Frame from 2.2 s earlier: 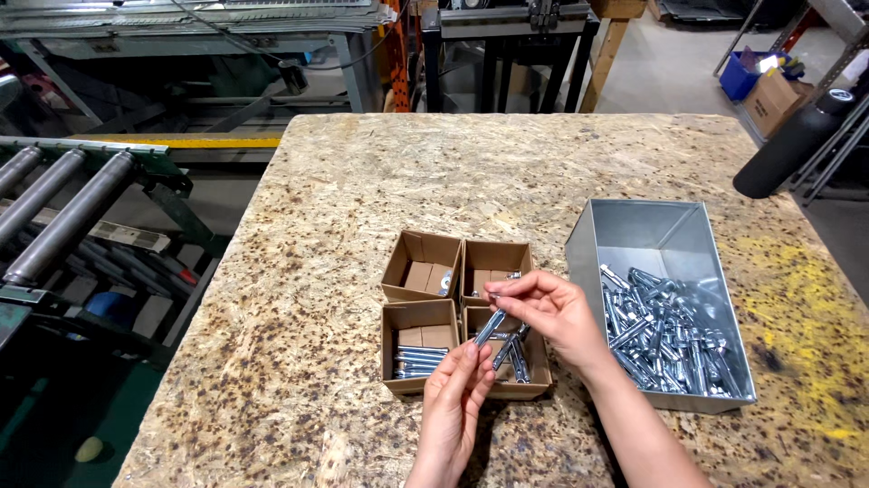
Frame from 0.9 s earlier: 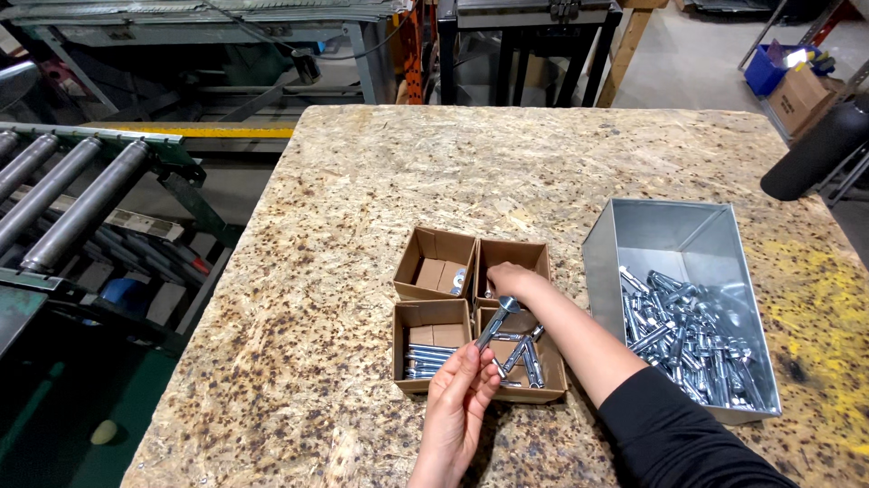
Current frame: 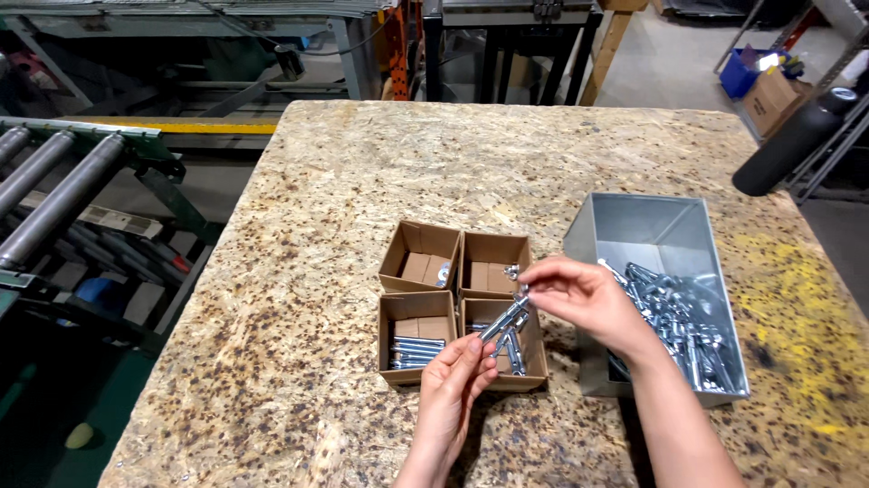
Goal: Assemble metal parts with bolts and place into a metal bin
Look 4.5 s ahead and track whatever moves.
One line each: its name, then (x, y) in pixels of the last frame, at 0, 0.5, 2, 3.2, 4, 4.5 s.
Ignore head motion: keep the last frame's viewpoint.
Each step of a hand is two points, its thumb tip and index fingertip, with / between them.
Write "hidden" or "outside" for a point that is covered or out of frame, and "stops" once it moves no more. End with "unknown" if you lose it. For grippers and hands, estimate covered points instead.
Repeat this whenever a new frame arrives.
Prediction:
steel anchor bolt with sleeve: (500, 323) (506, 326) (511, 328) (514, 328) (519, 337) (522, 339)
small steel washer: (520, 300) (528, 308) (536, 310) (538, 311) hidden hidden
small hex nut: (524, 290) (534, 306) (543, 309) (544, 309) (548, 321) (554, 327)
left hand: (477, 346)/(482, 337) (479, 351)/(486, 339) (487, 354)/(491, 341) (488, 354)/(493, 339) (495, 360)/(499, 344) (496, 360)/(500, 343)
right hand: (529, 302)/(518, 279) (543, 317)/(528, 298) (549, 306)/(537, 322) (552, 325)/(537, 306) (545, 314)/(561, 346) (548, 310)/(584, 350)

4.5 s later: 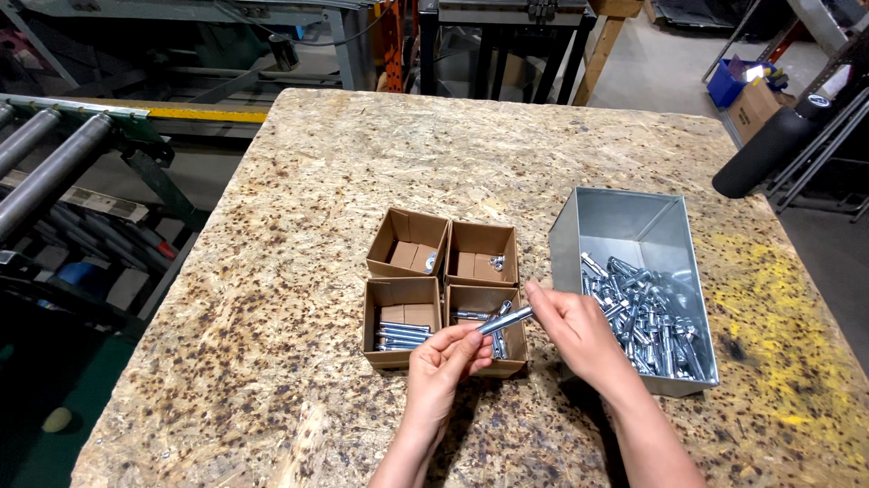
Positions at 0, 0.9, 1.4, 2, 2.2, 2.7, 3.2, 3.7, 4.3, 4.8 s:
steel anchor bolt with sleeve: (504, 320) (583, 293) hidden hidden hidden hidden hidden hidden hidden hidden
steel threaded bolt: hidden hidden hidden hidden hidden (485, 313) (489, 292) (474, 287) stops
left hand: (478, 340)/(483, 325) (469, 327)/(470, 307) (422, 324)/(422, 307) (408, 324)/(411, 317) (408, 323)/(415, 318) (478, 312)/(477, 305) (474, 329)/(476, 317) (462, 323)/(463, 308) stops
right hand: (528, 292)/(562, 331) (581, 287)/(582, 288) (611, 303)/(625, 296) (615, 296)/(633, 289) (622, 287)/(639, 279) (491, 336)/(477, 312) (509, 309)/(498, 285) (454, 343)/(457, 334) stops

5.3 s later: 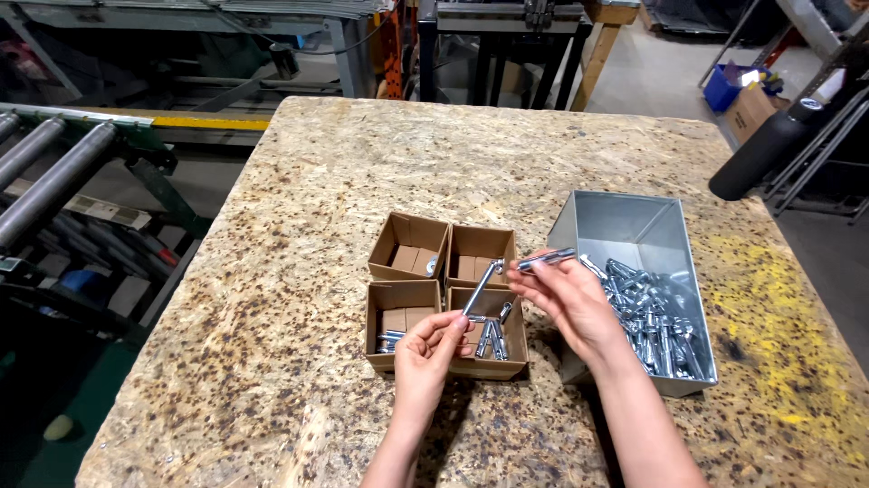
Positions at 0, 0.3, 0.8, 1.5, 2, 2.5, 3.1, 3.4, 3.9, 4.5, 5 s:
steel threaded bolt: (478, 290) (485, 296) (486, 299) (444, 294) (443, 294) (432, 292) (461, 296) (485, 306) (483, 305) (474, 304) (474, 303)
slotted metal sleeve: (546, 259) (529, 271) (532, 258) (450, 285) (449, 286) (438, 284) (467, 288) (493, 297) (488, 298) (480, 297) (480, 295)
small steel washer: hidden hidden hidden hidden hidden hidden (480, 251) (512, 264) (505, 277) (497, 280) (496, 279)
left hand: (463, 328)/(467, 314) (471, 332)/(472, 318) (470, 333)/(470, 318) (428, 317)/(433, 303) (426, 315)/(431, 301) (417, 311)/(421, 299) (446, 320)/(448, 307) (467, 327)/(470, 313) (466, 328)/(470, 315) (459, 325)/(464, 312) (457, 325)/(462, 312)
right hand: (533, 268)/(529, 259) (519, 283)/(511, 275) (520, 274)/(514, 264) (450, 260)/(442, 240) (407, 264)/(402, 270) (409, 263)/(405, 264) (487, 259)/(477, 245) (517, 278)/(509, 259) (526, 287)/(519, 251) (481, 279)/(477, 273) (477, 275)/(476, 278)

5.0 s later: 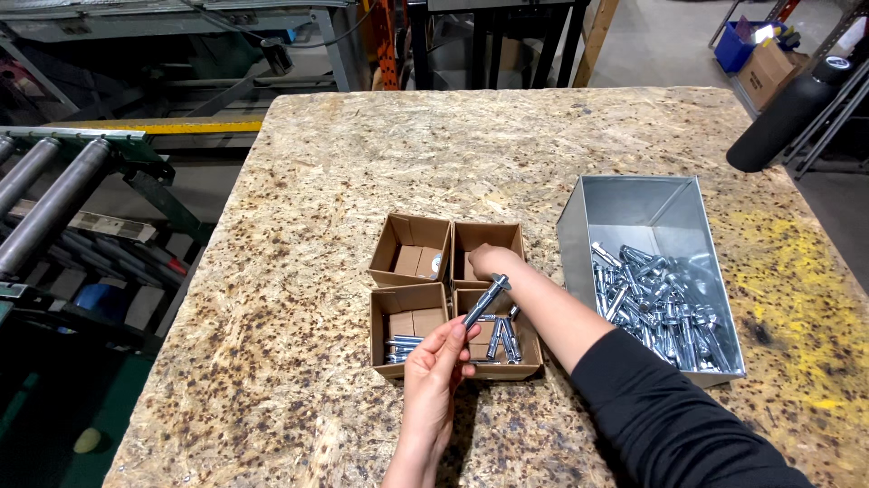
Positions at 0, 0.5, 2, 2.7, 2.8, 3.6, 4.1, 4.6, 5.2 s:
steel threaded bolt: (479, 308) (485, 310) (502, 323) stops
slotted metal sleeve: (485, 300) (492, 302) (510, 318) stops
small steel washer: (501, 282) (509, 281) (533, 303) stops
small hex nut: hidden (512, 273) (540, 300) (541, 299) (542, 302) (538, 298) (544, 304) stops
left hand: (463, 333)/(468, 317) (468, 333)/(474, 318) (483, 343)/(484, 324) stops
right hand: (484, 270)/(483, 272) (515, 281)/(504, 263) (536, 300)/(533, 306) (537, 324)/(527, 304) (536, 325)/(532, 317) (538, 314)/(517, 275) (546, 320)/(536, 298) (532, 296)/(536, 331) (550, 322)/(540, 293)

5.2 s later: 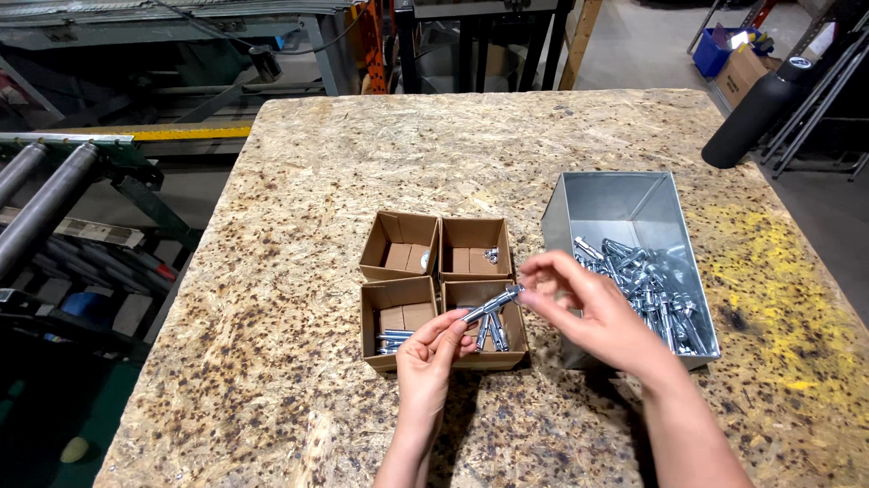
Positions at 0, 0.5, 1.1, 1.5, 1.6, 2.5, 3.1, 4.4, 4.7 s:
left hand: (463, 329)/(465, 311) (466, 330)/(468, 312) (469, 330)/(469, 312) (468, 331)/(471, 315) (475, 334)/(478, 317) (416, 320)/(409, 300) (401, 331)/(403, 326) (402, 297)/(417, 281) (424, 306)/(425, 281)
right hand: (527, 304)/(518, 278) (528, 303)/(515, 290) (529, 309)/(522, 299) (524, 294)/(520, 306) (513, 307)/(524, 297) (597, 305)/(621, 290) (590, 295)/(587, 284) (472, 352)/(458, 318) (475, 341)/(469, 345)

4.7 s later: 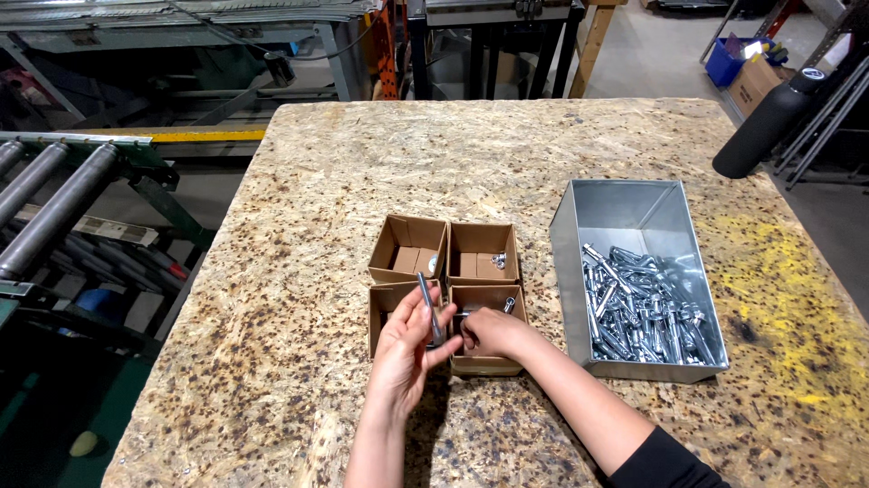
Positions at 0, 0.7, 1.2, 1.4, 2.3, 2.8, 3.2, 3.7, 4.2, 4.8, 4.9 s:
steel threaded bolt: (429, 308) (447, 297) (489, 296) (487, 298) (435, 303) (427, 305) (430, 304) (441, 299) (459, 307) (448, 307) (444, 307)
slotted metal sleeve: hidden (478, 292) (529, 252) (516, 260) (438, 294) (429, 297) (432, 297) (442, 292) (461, 301) (450, 300) (446, 301)
small steel washer: hidden hidden hidden hidden hidden hidden hidden (420, 243) (465, 276) (453, 284) (449, 285)
left hand: (431, 310)/(433, 284) (448, 320)/(460, 300) (469, 327)/(482, 310) (467, 327)/(480, 310) (431, 325)/(434, 318) (423, 326)/(428, 317) (425, 325)/(430, 314) (434, 321)/(440, 311) (452, 331)/(458, 313) (442, 327)/(445, 308) (438, 325)/(442, 309)
right hand: (481, 346)/(475, 350) (484, 306)/(474, 299) (524, 258)/(528, 249) (515, 266)/(519, 253) (387, 243)/(386, 241) (409, 268)/(407, 271) (417, 264)/(407, 260) (426, 246)/(419, 238) (471, 291)/(464, 274) (455, 273)/(473, 259) (466, 272)/(469, 264)

